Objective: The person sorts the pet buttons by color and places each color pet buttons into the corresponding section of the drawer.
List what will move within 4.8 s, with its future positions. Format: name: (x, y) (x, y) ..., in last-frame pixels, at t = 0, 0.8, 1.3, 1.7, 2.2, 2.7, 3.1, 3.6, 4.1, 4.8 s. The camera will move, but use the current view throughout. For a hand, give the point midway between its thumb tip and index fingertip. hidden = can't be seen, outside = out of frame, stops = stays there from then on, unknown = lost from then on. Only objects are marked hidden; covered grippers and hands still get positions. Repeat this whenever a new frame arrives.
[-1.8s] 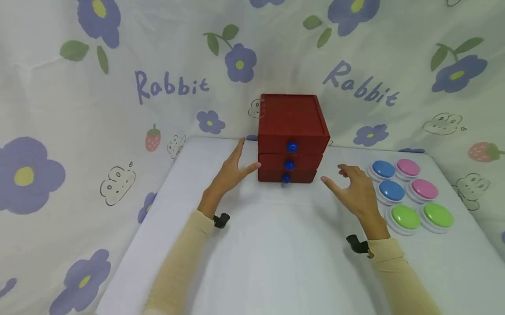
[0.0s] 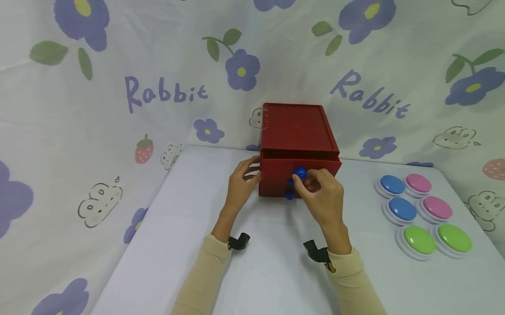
red drawer with blue knob: (300, 169) (300, 178) (302, 182) (303, 185) (302, 192) (303, 196) (304, 199) (304, 204) stops
right hand: (292, 180) (293, 189) (295, 199) (296, 202) (297, 210) (297, 215) (298, 220) (298, 224) (313, 224) (413, 235)

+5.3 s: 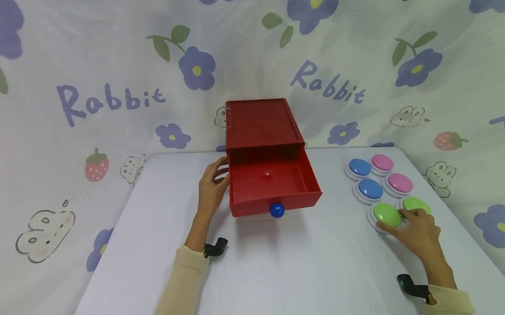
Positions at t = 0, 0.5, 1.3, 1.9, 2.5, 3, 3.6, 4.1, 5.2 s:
green pet button with white base: (385, 216) (385, 214) (369, 183) (328, 166) (278, 167) (256, 174) (256, 186) stops
right hand: (385, 218) (387, 216) (371, 186) (329, 168) (276, 170) (251, 177) (258, 175) (318, 177) (391, 198)

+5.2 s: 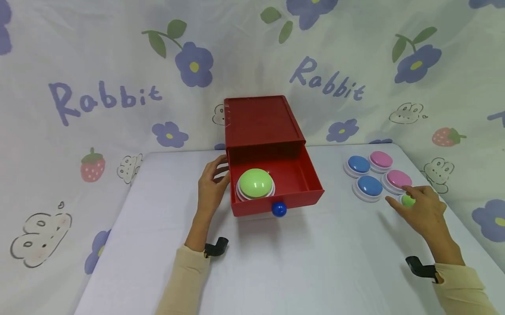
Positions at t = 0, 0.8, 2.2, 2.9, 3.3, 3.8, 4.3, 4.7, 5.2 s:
green pet button with white base: (412, 202) (414, 205) (390, 186) (359, 175) (336, 169) (303, 166) (284, 174) stops
right hand: (390, 195) (412, 211) (390, 191) (361, 178) (339, 172) (308, 170) (295, 169) (303, 174) (284, 221)

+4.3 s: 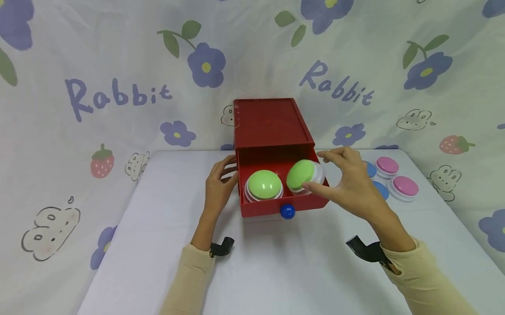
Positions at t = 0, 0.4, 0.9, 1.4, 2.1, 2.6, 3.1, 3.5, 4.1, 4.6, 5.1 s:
red drawer with blue knob: (286, 201) (286, 201) (286, 201) (285, 201) (285, 195) (283, 186) (282, 186) (281, 180) (279, 172) (277, 166) (276, 161)
right hand: (305, 172) (313, 177) (293, 223) (281, 220) (280, 213) (279, 204) (278, 200) (276, 194) (275, 184) (273, 177) (271, 170)

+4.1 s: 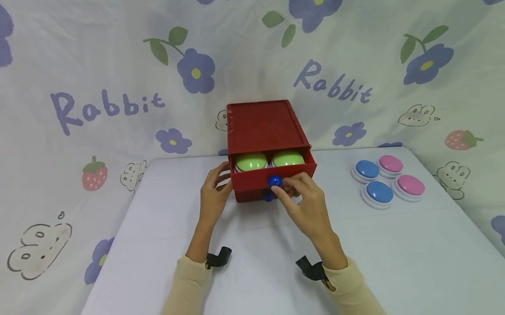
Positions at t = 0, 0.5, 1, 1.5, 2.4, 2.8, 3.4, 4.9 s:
red drawer with blue knob: (274, 177) (272, 170) (270, 165) (269, 161) stops
red drawer with blue knob: (267, 192) (267, 192) (267, 192) (267, 192) (269, 182) (270, 189) (273, 196) (279, 221)
right hand: (269, 190) (267, 182) (265, 175) (265, 170) (262, 192) (264, 201) (265, 209) (272, 237)

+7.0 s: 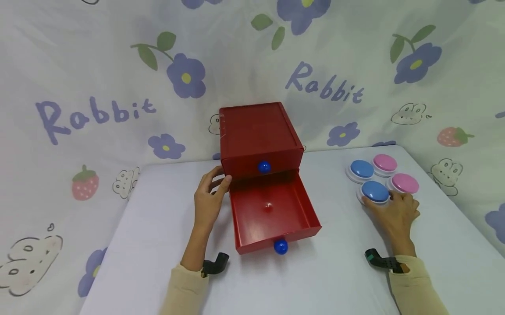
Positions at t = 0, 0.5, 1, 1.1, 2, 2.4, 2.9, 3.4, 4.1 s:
blue pet button with white base: (374, 193) (367, 188) (347, 187) (343, 185) (294, 200) (263, 210) (254, 214) (253, 215) (254, 225)
right hand: (371, 195) (365, 193) (346, 191) (342, 189) (292, 205) (260, 215) (249, 218) (247, 219) (259, 212)

